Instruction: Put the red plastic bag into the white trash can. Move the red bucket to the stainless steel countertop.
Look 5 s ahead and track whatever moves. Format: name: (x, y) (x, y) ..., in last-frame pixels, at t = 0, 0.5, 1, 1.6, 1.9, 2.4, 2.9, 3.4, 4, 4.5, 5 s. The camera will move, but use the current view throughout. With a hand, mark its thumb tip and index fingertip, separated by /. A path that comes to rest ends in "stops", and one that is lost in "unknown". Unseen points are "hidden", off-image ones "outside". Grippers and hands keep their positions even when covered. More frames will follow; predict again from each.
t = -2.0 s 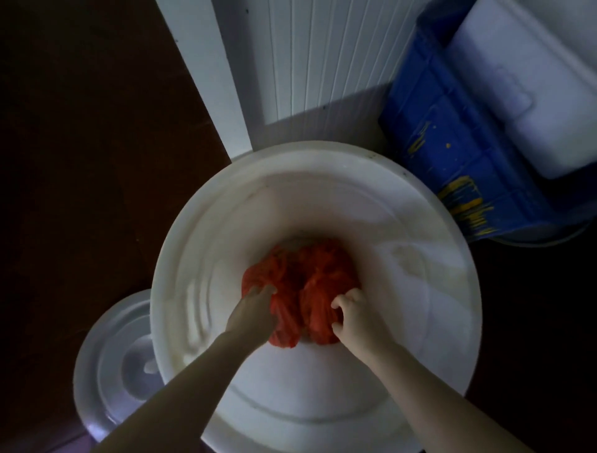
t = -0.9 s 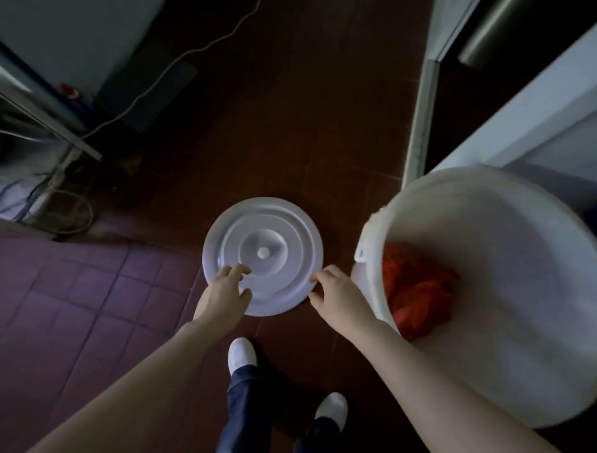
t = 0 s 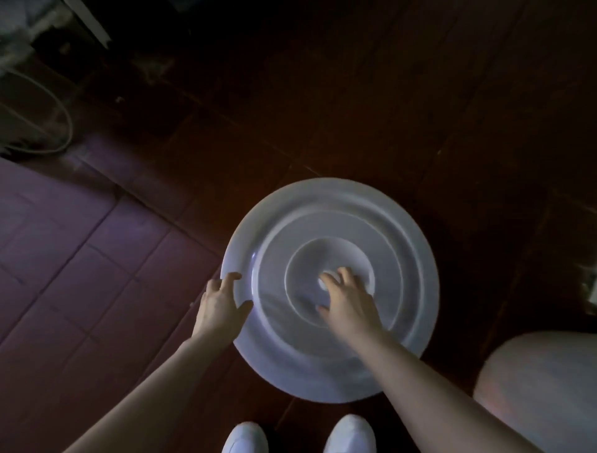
white round trash can lid: (329, 288) (331, 290) (320, 314) hidden hidden hidden hidden hidden hidden hidden hidden
left hand: (250, 301)/(239, 272) (244, 291)/(227, 268) (225, 282)/(211, 259) unknown
right hand: (318, 303)/(321, 272) (335, 284)/(328, 268) (346, 298)/(341, 282) unknown

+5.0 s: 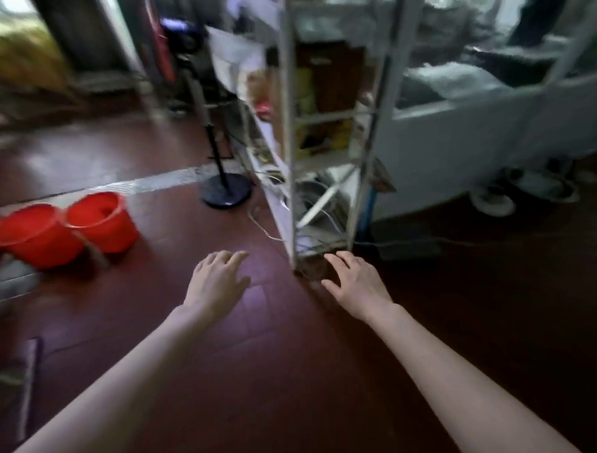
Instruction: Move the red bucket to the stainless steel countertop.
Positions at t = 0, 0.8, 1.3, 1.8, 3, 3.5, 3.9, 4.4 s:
red bucket with wire handle: (103, 221) (103, 221) (103, 221) (103, 221) (105, 219) (84, 173) (34, 127) outside
left hand: (249, 277)/(247, 250) outside outside (17, 162)/(13, 160) (77, 222)/(71, 218) (50, 175)/(43, 171) (1, 125)/outside outside
right hand: (322, 278)/(327, 251) (32, 174)/(28, 158) (11, 148)/(9, 137) (51, 149)/(54, 144) (120, 199)/(118, 198) (97, 157)/(96, 153) (54, 110)/(50, 104) outside

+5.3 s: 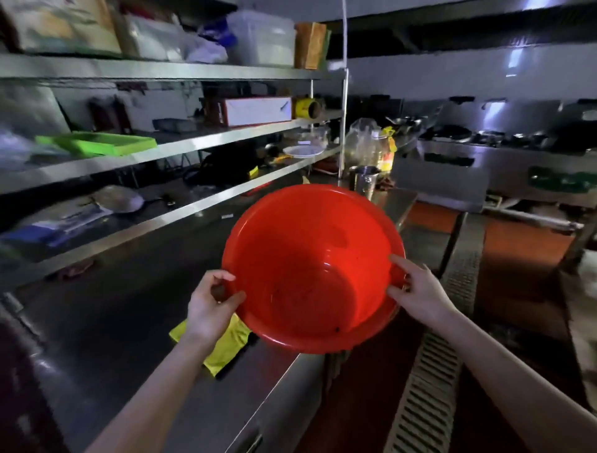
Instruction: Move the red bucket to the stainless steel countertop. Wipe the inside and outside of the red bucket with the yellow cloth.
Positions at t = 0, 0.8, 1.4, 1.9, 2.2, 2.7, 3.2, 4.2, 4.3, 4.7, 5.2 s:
red bucket with wire handle: (313, 269) (241, 234) (203, 233) (203, 231) (203, 231) (203, 231) (203, 231) (196, 228) (196, 227) (192, 233) (186, 236)
yellow cloth with black trim: (219, 343) (219, 343) (219, 343) (219, 343) (197, 346) (232, 304) (251, 216) (242, 225) (245, 212) (235, 230) (233, 240)
left hand: (242, 296)/(234, 280) (192, 237)/(185, 231) (153, 257)/(142, 257) (204, 357)/(180, 382) (197, 348)/(196, 359) (212, 292)/(204, 277) (239, 203)/(237, 192) (205, 238)/(197, 248) (208, 238)/(200, 246) (181, 242)/(164, 254) (210, 247)/(196, 256)
right hand: (385, 291)/(388, 256) (282, 210)/(281, 202) (227, 205)/(221, 196) (223, 287)/(211, 288) (220, 332)/(201, 331) (215, 282)/(192, 265) (249, 189)/(240, 181) (230, 208)/(225, 214) (226, 221)/(222, 227) (220, 213)/(217, 221) (204, 234)/(212, 244)

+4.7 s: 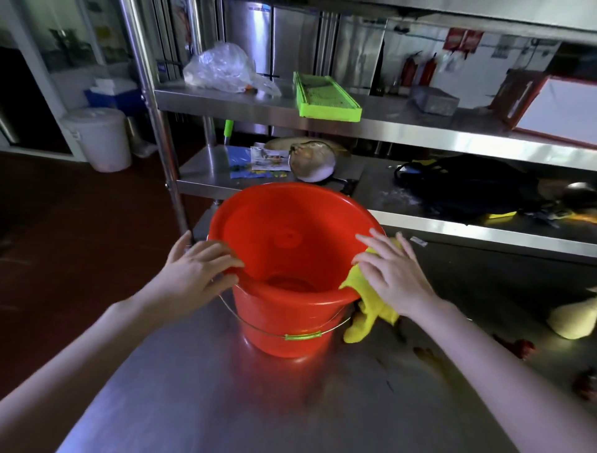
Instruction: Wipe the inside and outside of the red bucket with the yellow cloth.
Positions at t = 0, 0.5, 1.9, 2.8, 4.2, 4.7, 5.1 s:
red bucket with wire handle: (293, 264) (276, 266) (264, 275) (257, 274) (250, 270) (255, 280) (247, 282)
yellow cloth with black trim: (369, 294) (329, 324) (333, 314) (322, 342) (309, 318) (312, 315) (323, 307)
left hand: (242, 277)/(243, 267) (269, 317)/(262, 302) (232, 319)/(231, 305) (265, 332)/(251, 312) (261, 325)/(247, 290) (222, 320)/(211, 304) (241, 333)/(230, 319)
right hand: (361, 261)/(354, 265) (292, 285)/(299, 301) (322, 275)/(325, 302) (292, 296)/(293, 312) (291, 289)/(293, 304) (298, 288)/(301, 309) (310, 281)/(317, 296)

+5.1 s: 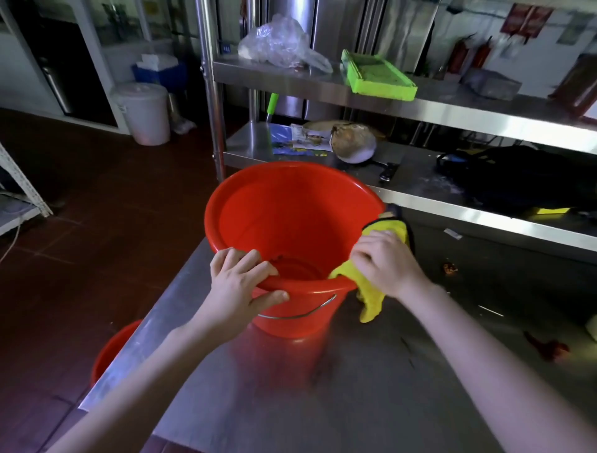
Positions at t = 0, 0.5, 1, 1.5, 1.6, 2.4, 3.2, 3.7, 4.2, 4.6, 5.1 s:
red bucket with wire handle: (294, 246) (293, 237) (303, 244) (297, 249) (299, 248) (284, 263) (275, 280) (253, 270) (267, 261) (287, 258) (277, 257)
yellow cloth with black trim: (375, 266) (369, 286) (383, 264) (373, 275) (361, 297) (342, 327) (332, 350) (302, 369) (290, 345) (283, 313) (265, 330)
left hand: (290, 287)/(277, 277) (293, 296)/(280, 288) (239, 256)/(248, 239) (299, 300)/(284, 285) (296, 303)/(284, 291) (281, 326)/(271, 321) (218, 335)/(207, 290) (196, 364)/(159, 321) (226, 329)/(192, 310) (234, 323)/(209, 292) (218, 310)/(205, 290)
right hand: (354, 251)/(357, 267) (317, 271)/(322, 286) (371, 238)/(376, 256) (353, 251)/(341, 277) (314, 273)/(311, 292) (299, 296)/(303, 314) (257, 355)/(287, 364) (248, 402)/(271, 384) (265, 362)/(273, 339) (274, 297)/(281, 278) (245, 323)/(254, 301)

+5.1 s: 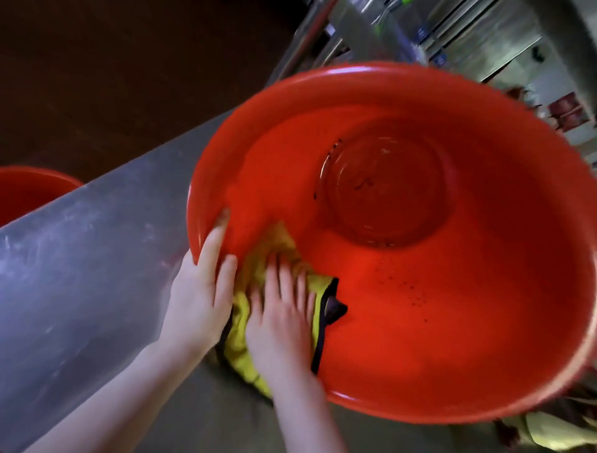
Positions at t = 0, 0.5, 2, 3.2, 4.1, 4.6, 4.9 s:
red bucket with wire handle: (392, 234) (384, 227) (391, 205) (375, 191) (378, 203) (376, 205) (384, 216)
yellow cloth with black trim: (278, 313) (309, 243) (287, 284) (317, 222) (319, 227) (317, 218) (324, 239)
left hand: (231, 257)/(229, 214) (229, 260)/(230, 212) (247, 241)/(244, 220) (224, 202)/(231, 144) (253, 269)/(252, 256) (253, 272)/(255, 246) (228, 208)/(247, 155)
right hand: (255, 290)/(272, 259) (302, 224)/(317, 210) (258, 260)/(276, 228) (300, 207)/(308, 190) (304, 213)/(313, 195) (304, 203)/(312, 188) (308, 222)/(318, 204)

